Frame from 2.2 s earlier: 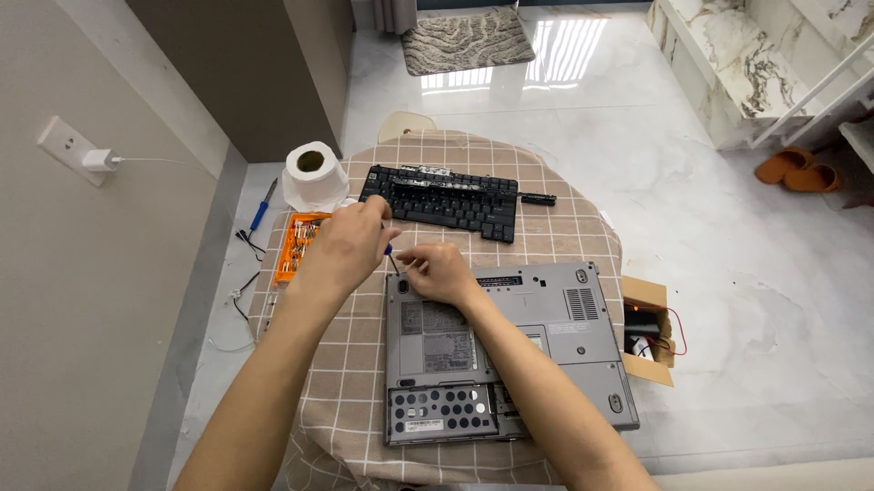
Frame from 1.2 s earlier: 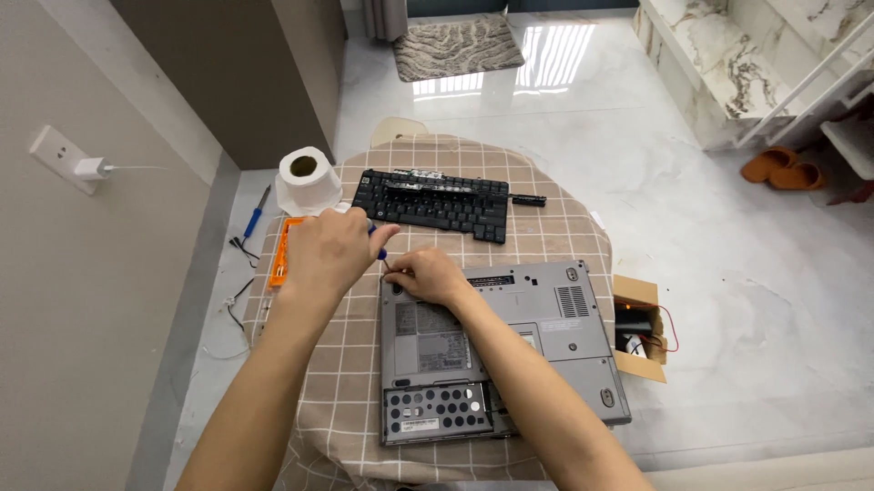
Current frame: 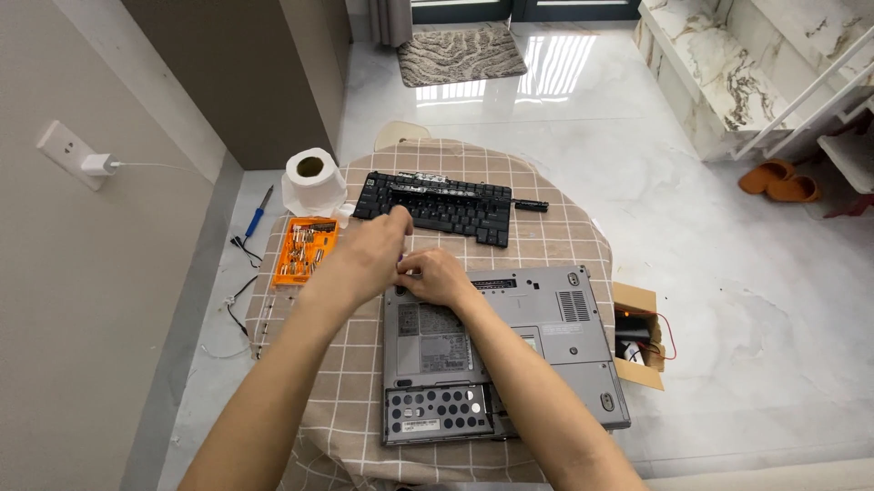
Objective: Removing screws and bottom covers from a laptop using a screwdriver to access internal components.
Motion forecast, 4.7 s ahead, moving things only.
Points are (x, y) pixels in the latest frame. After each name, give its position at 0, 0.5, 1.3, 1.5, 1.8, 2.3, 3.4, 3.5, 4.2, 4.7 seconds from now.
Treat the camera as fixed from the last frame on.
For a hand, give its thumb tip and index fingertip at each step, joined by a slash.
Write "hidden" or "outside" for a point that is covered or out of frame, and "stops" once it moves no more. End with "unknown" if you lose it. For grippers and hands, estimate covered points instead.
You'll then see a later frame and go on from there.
blue-handled screwdriver: (400, 254) (395, 250) (385, 237) (377, 250) (366, 247) (375, 248) (315, 274) (325, 301) (315, 308) (297, 351)
left hand: (391, 261)/(403, 241) (388, 252)/(392, 231) (395, 240)/(374, 232) (396, 233)/(355, 247) (378, 222)/(342, 237) (379, 233)/(352, 243) (337, 278)/(328, 271) (338, 307)/(332, 292) (324, 315)/(311, 298) (305, 359)/(292, 347)
right hand: (395, 280)/(393, 276) (395, 276)/(397, 279) (405, 281)/(400, 268) (410, 270)/(404, 261) (407, 274)/(398, 267) (410, 273)/(401, 266) (459, 271)/(493, 278) (514, 254)/(550, 265) (538, 295)/(557, 282) (351, 263)/(348, 266)

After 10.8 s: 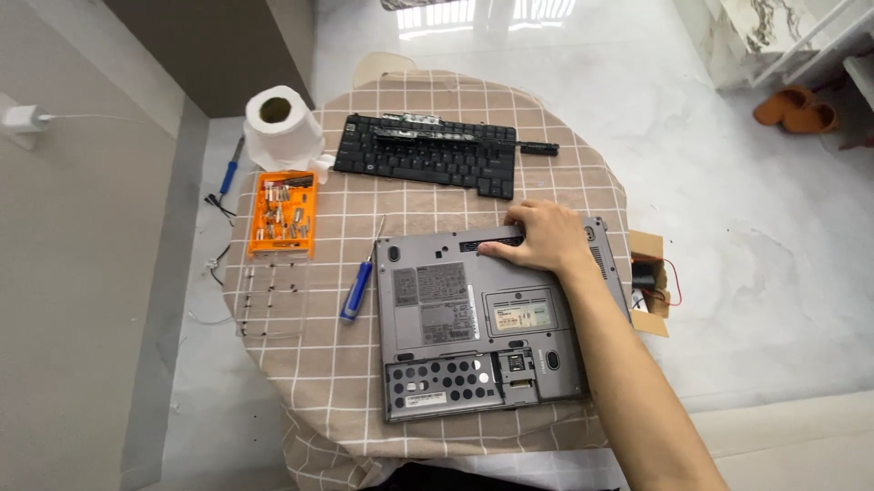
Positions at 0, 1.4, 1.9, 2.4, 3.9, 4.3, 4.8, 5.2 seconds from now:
gray laptop: (501, 316) (506, 315) (506, 315) (506, 315) (506, 315) (507, 323) (502, 323) (475, 316)
right hand: (481, 248)/(507, 228) outside outside outside/(566, 442) outside (627, 248)/(611, 236) (618, 250)/(609, 227) (564, 253)/(566, 237)

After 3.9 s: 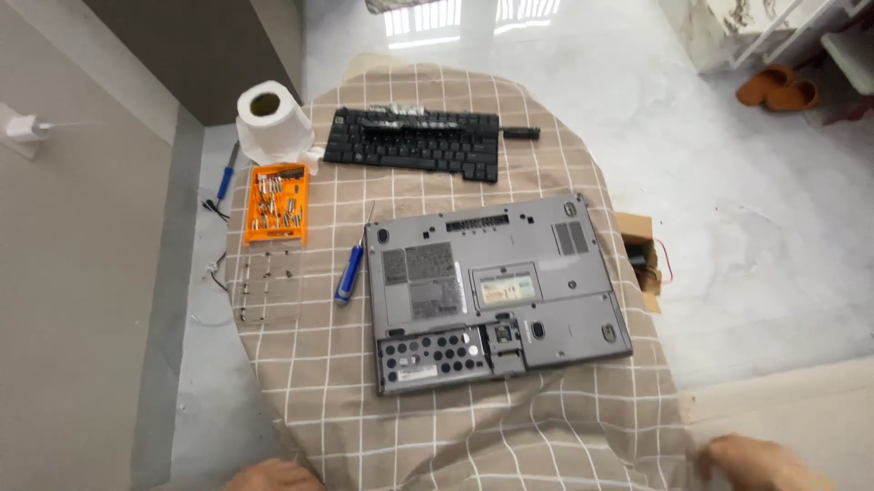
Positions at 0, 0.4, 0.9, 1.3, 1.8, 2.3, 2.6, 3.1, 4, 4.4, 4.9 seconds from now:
blue-handled screwdriver: (351, 269) (351, 269) (351, 269) (351, 269) (339, 226) (341, 216) (346, 219) (337, 213) (332, 230) (322, 241) (331, 243)
gray laptop: (492, 292) (491, 294) (487, 294) (460, 287) stops
left hand: outside (361, 305)/(360, 278) (367, 331)/(361, 268) (362, 303)/(342, 252) (335, 246)/(343, 221) (358, 243)/(347, 217) (358, 241)/(350, 223) (362, 242)/(348, 222) (348, 241)/(345, 229) (351, 225)/(344, 248) (351, 229)/(349, 248)
right hand: (710, 468)/(709, 471) (601, 216)/(586, 206) (593, 219)/(584, 198) (542, 224)/(544, 209) (448, 226)/(454, 195) (554, 207)/(556, 192) (549, 212)/(557, 201) (471, 229)/(494, 194) (415, 331)/(397, 262) (440, 371)/(427, 310) (478, 350)/(485, 295)

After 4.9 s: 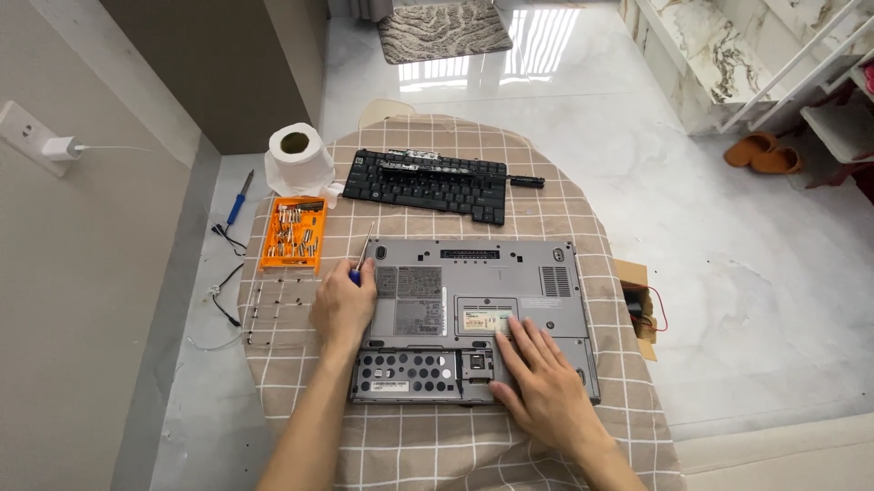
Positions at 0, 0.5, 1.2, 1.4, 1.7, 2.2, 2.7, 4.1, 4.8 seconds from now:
blue-handled screwdriver: (356, 274) (354, 272) (354, 273) (357, 273) (357, 273) (357, 274) (357, 273) (454, 292) hidden
left hand: (372, 261)/(366, 280) (369, 260)/(360, 274) (370, 259)/(361, 272) (371, 259)/(362, 274) (370, 259)/(362, 276) (372, 259)/(363, 280) (372, 261)/(365, 279) (453, 295)/(438, 294) (510, 277)/(506, 289)
right hand: (489, 385)/(497, 331) (411, 429)/(405, 364) (454, 374)/(451, 332) (461, 377)/(456, 341) (457, 372)/(460, 342) (462, 355)/(483, 351) (523, 364)/(521, 340) (494, 340)/(501, 297) (495, 336)/(505, 309)

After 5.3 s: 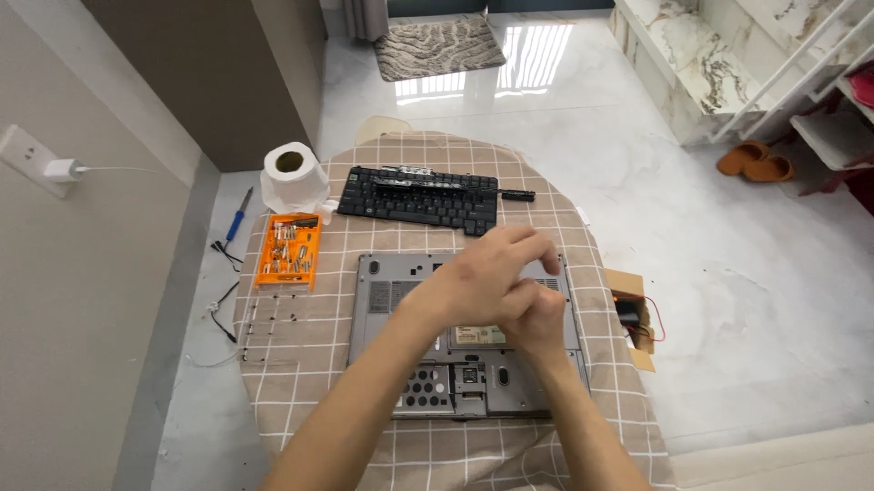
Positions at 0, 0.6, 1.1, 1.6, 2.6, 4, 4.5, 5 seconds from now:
left hand: (523, 289)/(547, 270) (523, 269)/(489, 272) (504, 288)/(494, 278) (501, 299)/(521, 294) (484, 291)/(506, 281) (487, 293)/(523, 284) (505, 294)/(486, 275) (501, 286)/(480, 278)
right hand: (488, 294)/(508, 304) (474, 302)/(492, 287) (480, 311)/(490, 291) (481, 307)/(476, 307) (478, 308)/(469, 281) (496, 304)/(499, 293) (485, 307)/(494, 283) (481, 314)/(475, 301)

